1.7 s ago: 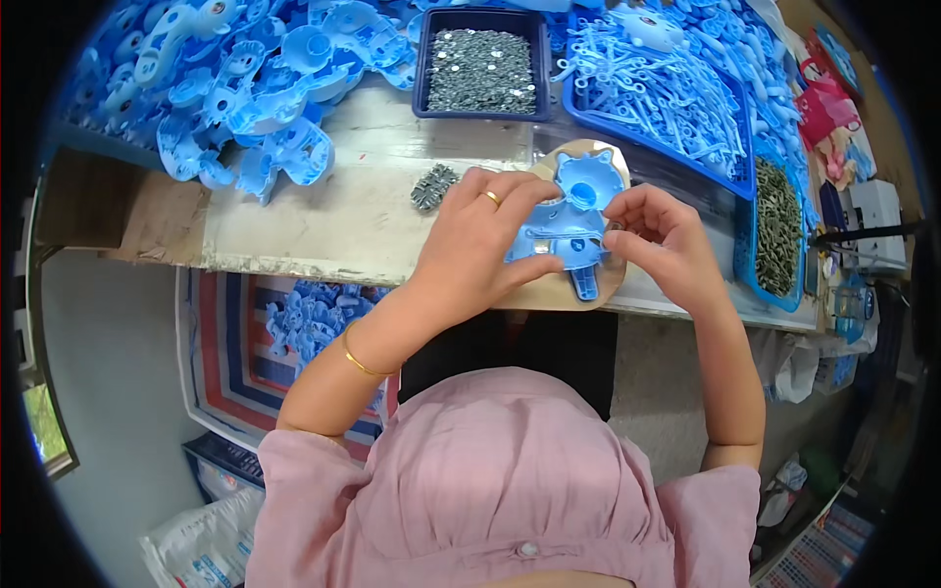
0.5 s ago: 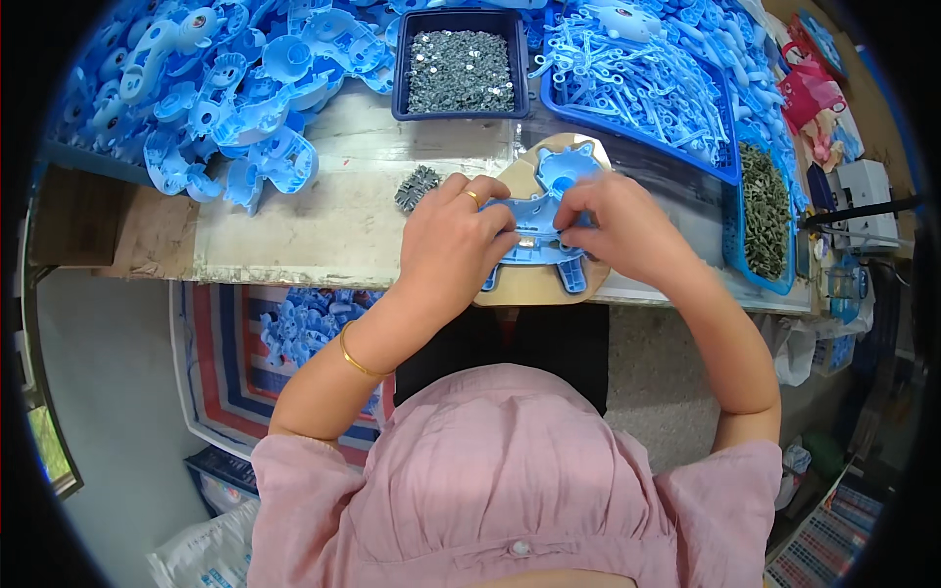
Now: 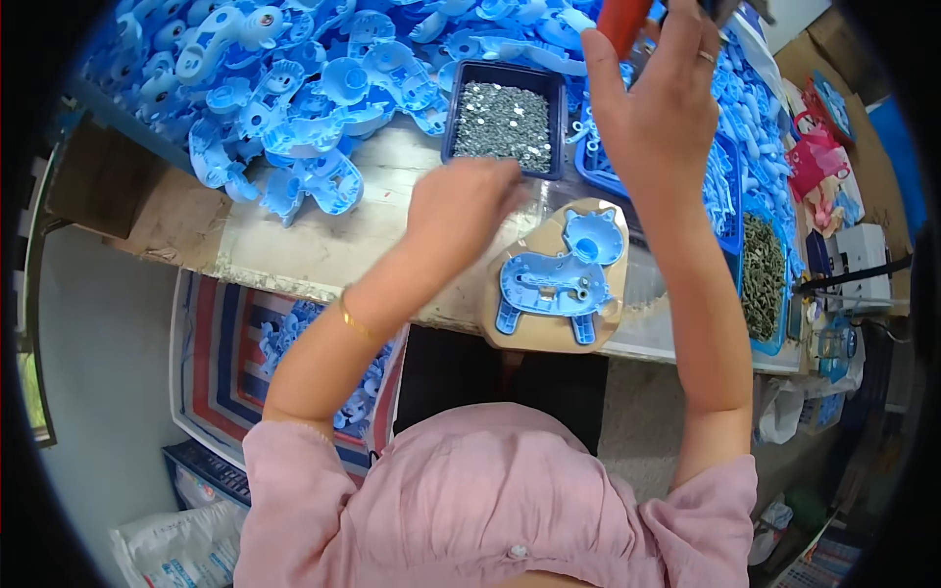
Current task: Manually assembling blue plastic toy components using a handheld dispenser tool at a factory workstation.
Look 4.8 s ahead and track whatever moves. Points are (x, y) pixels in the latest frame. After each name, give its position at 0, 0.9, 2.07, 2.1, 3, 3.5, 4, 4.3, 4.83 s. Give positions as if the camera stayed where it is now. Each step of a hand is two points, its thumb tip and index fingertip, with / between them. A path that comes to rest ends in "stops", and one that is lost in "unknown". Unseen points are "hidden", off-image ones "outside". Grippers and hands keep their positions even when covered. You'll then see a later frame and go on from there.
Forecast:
blue cat-shaped toy shell: (566, 276) (566, 276) (564, 284) (563, 282) (553, 293) (556, 277) (582, 279) (583, 280) (580, 273)
orange electric screwdriver: (623, 21) (633, 39) (656, 136) (651, 138) (626, 165) outside stops
black and silver screw dispenser tool: hidden hidden hidden hidden hidden hidden (737, 105) (738, 211) (724, 210)
left hand: (519, 202)/(508, 185) (515, 138)/(488, 131) (548, 289)/(538, 240) (543, 293)/(535, 235) (536, 309)/(530, 243) (526, 311)/(513, 234) (566, 342)/(570, 307) (567, 327)/(569, 305) (566, 322)/(566, 307)
right hand: (589, 47)/outside (565, 69)/(589, 20) (555, 185)/(553, 135) (551, 190)/(551, 143) (531, 209)/(542, 185) (637, 154)/(654, 101) (775, 79)/(764, 33) (782, 170)/(740, 141) (743, 158)/(736, 148)

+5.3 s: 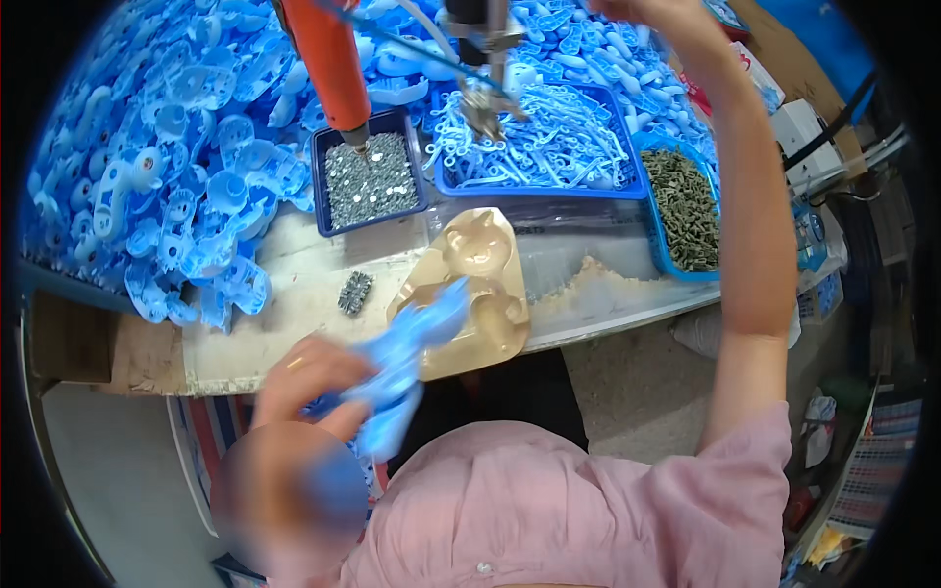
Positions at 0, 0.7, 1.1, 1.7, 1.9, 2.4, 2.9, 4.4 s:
blue cat-shaped toy shell: (213, 253) (213, 253) (213, 253) (213, 253) (213, 253) (213, 253) (213, 253) (463, 287)
small blue toy leg: hidden (628, 129) (523, 265) (484, 311) (485, 314) (486, 318) (469, 310) hidden
small blue toy leg: hidden hidden hidden hidden (628, 100) (525, 223) (421, 332) (422, 346)
left hand: (364, 412)/(356, 392) (430, 365)/(436, 310) (523, 332)/(532, 284) (485, 363)/(491, 325) (484, 364)/(493, 328) (507, 365)/(496, 327) (269, 316)/(259, 298) (439, 350)/(415, 282)
right hand: outside (650, 131)/(643, 122) (583, 173)/(568, 166) (633, 92)/(633, 69) (625, 104)/(625, 84) (555, 232)/(538, 204) (439, 373)/(420, 363) (482, 338)/(449, 327)

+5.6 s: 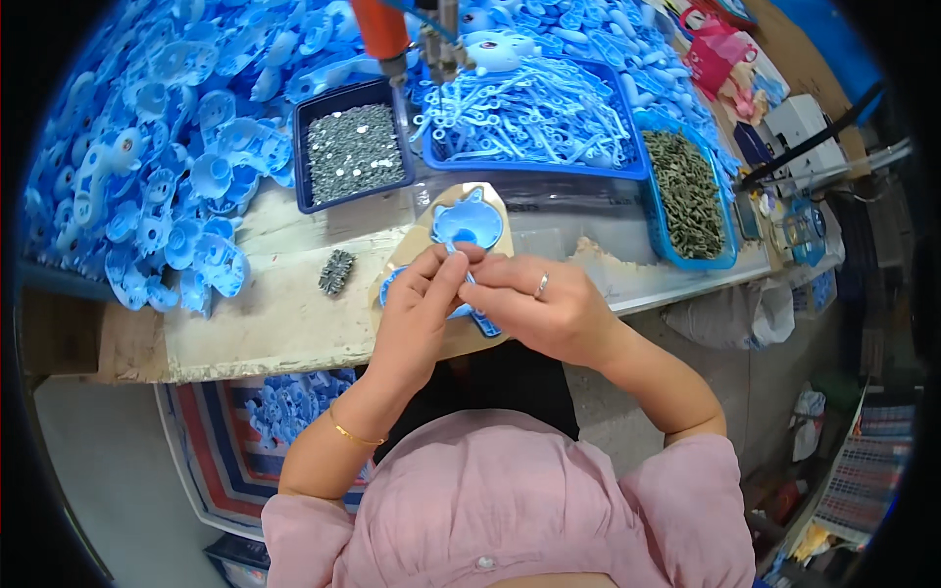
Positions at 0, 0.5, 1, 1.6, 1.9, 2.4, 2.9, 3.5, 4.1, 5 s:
blue cat-shaped toy shell: (462, 238) (462, 238) (462, 238) (462, 238) (462, 238) (462, 238) (451, 278) (455, 279) (457, 279) (446, 283)
orange electric screwdriver: (381, 26) (381, 26) (381, 26) (381, 26) (381, 26) (381, 26) (381, 26) (381, 26) (381, 26) (403, 5)
thin blue plastic link rod: (462, 268) (444, 281) (433, 277) (444, 299) (438, 300) (436, 296) (436, 284) (445, 291) (447, 289) (424, 295)
left hand: (456, 258)/(480, 254) (434, 257)/(457, 268) (429, 262)/(450, 270) (465, 293)/(455, 288) (461, 299)/(443, 290) (459, 306)/(452, 286) (428, 296)/(416, 263) (425, 293)/(414, 290) (428, 292)/(418, 288) (344, 190)/(330, 190)
right hand: (501, 294)/(477, 281) (674, 186)/(663, 174) (684, 178)/(682, 162) (487, 266)/(473, 262) (469, 278)/(471, 272) (472, 287)/(470, 267) (481, 268)/(482, 255) (483, 274)/(474, 264) (482, 271)/(486, 254) (341, 31)/outside

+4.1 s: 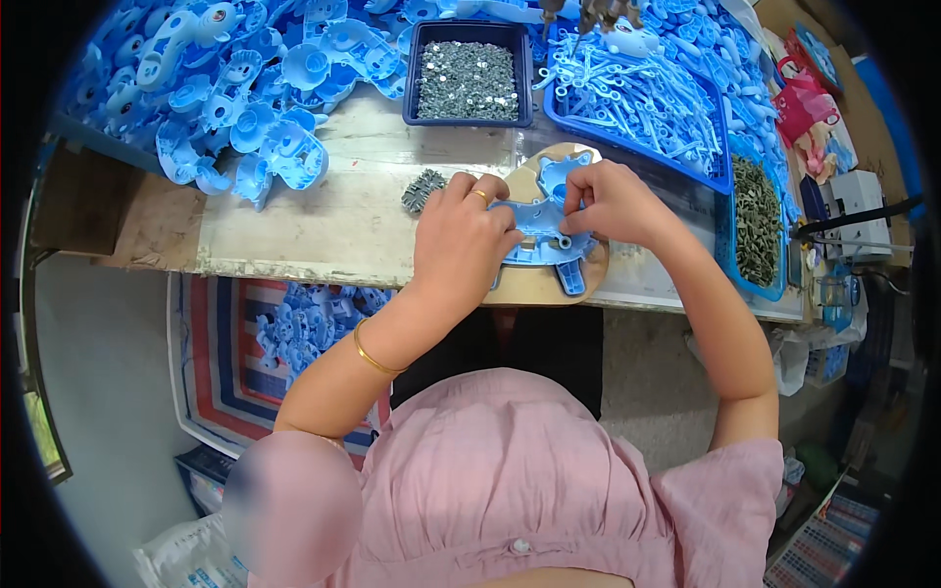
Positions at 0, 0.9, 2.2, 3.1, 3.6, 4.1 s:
blue cat-shaped toy shell: (545, 231) (544, 229) (544, 229) (527, 240) (538, 228) (559, 224)
orange electric screwdriver: (551, 7) outside (643, 42) (592, 100) (592, 36) outside
left hand: (513, 236)/(504, 229) (449, 115)/(432, 112) (534, 213)/(523, 197) (513, 264)/(508, 192) (507, 262)/(491, 185) (541, 278)/(538, 233)
right hand: (567, 231)/(574, 217) outside (527, 79)/(522, 31) (483, 154)/(497, 130) (542, 102)/(535, 79) unknown

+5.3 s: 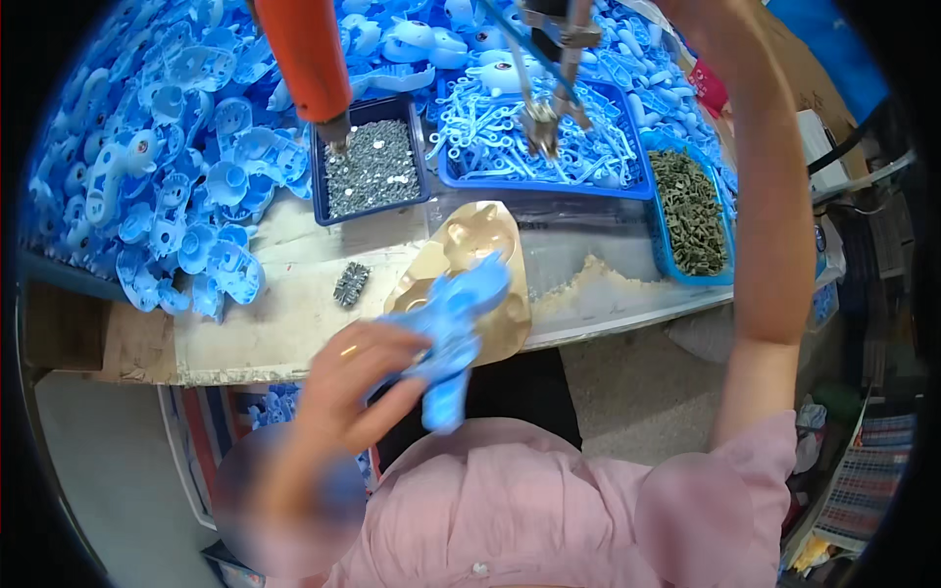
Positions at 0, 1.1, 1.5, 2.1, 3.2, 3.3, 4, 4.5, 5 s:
blue cat-shaped toy shell: (226, 273) (226, 273) (226, 273) (226, 273) (414, 296) (444, 296) (456, 282) (469, 288) (468, 286)
black and silver screw dispenser tool: (559, 22) (443, 55) stops
small blue toy leg: hidden (529, 263) (489, 322) (495, 333) stops
small blue toy leg: hidden hidden hidden (513, 214) (414, 351) stops
left hand: (413, 385)/(404, 370) (507, 320)/(526, 280) (496, 369)/(496, 335) (327, 312)/(332, 284) (386, 371)/(403, 346) (412, 359)/(420, 322) (433, 344)/(417, 273) (438, 338)/(436, 288) (451, 327)/(437, 263)
right hand: outside (554, 184)/(539, 178) (552, 69)/(546, 65) (544, 215)/(531, 197) (465, 346)/(426, 338) (477, 342)/(443, 331) (469, 332)/(441, 317) (550, 141)/(553, 130) (577, 197)/(571, 186)

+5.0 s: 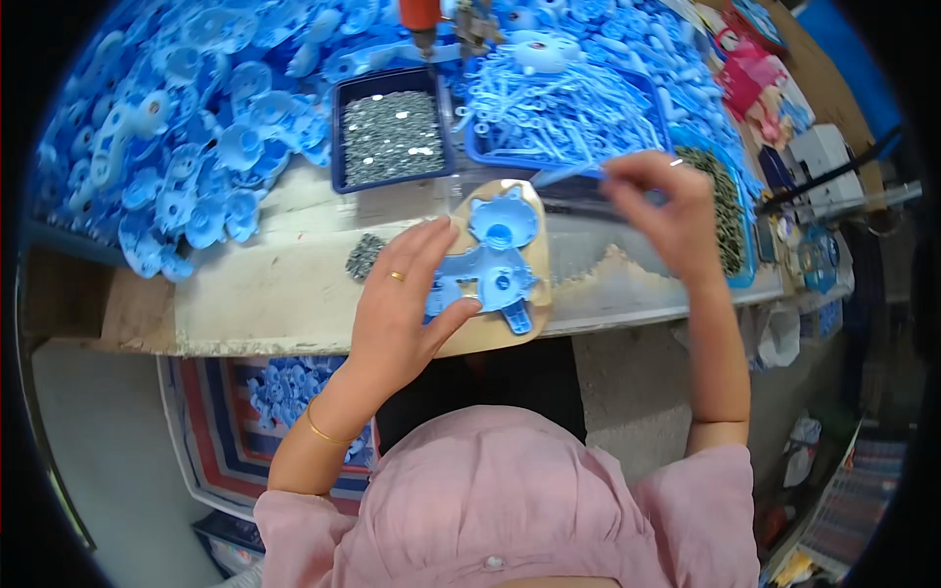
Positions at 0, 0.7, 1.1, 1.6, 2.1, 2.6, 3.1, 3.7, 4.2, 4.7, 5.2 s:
blue cat-shaped toy shell: (494, 268) (495, 258) (495, 258) (495, 258) (495, 258) (495, 258) (485, 271) (482, 273) (482, 274) (462, 278) (462, 278)
orange electric screwdriver: (421, 18) (421, 18) (421, 18) (421, 18) (421, 18) (421, 18) (421, 18) (421, 18) (421, 18) (434, 11) outside
thin blue plastic link rod: (568, 173) (501, 281) (500, 283) (494, 282) (507, 293) (498, 303) (484, 275) (472, 281) (478, 282) (461, 283) (461, 283)
small metal spring: hidden hidden hidden hidden (543, 269) (526, 298) (526, 269) (506, 278) hidden hidden hidden
left hand: (472, 309)/(464, 240) (499, 293)/(507, 286) (497, 296)/(505, 289) (489, 295)/(500, 285) (514, 297)/(501, 290) (512, 307)/(494, 297) (479, 300)/(462, 249) (454, 293)/(446, 272) (458, 287)/(450, 281) (406, 203)/(395, 200) (382, 165)/(371, 162)
right hand: (612, 186)/(607, 174) (700, 188)/(704, 187) (695, 196)/(700, 191) (718, 194)/(719, 183) (549, 276)/(542, 268) (531, 284)/(522, 286) (527, 271)/(522, 245) (513, 280)/(505, 261) (512, 273)/(500, 256) (412, 18)/outside (405, 50)/outside

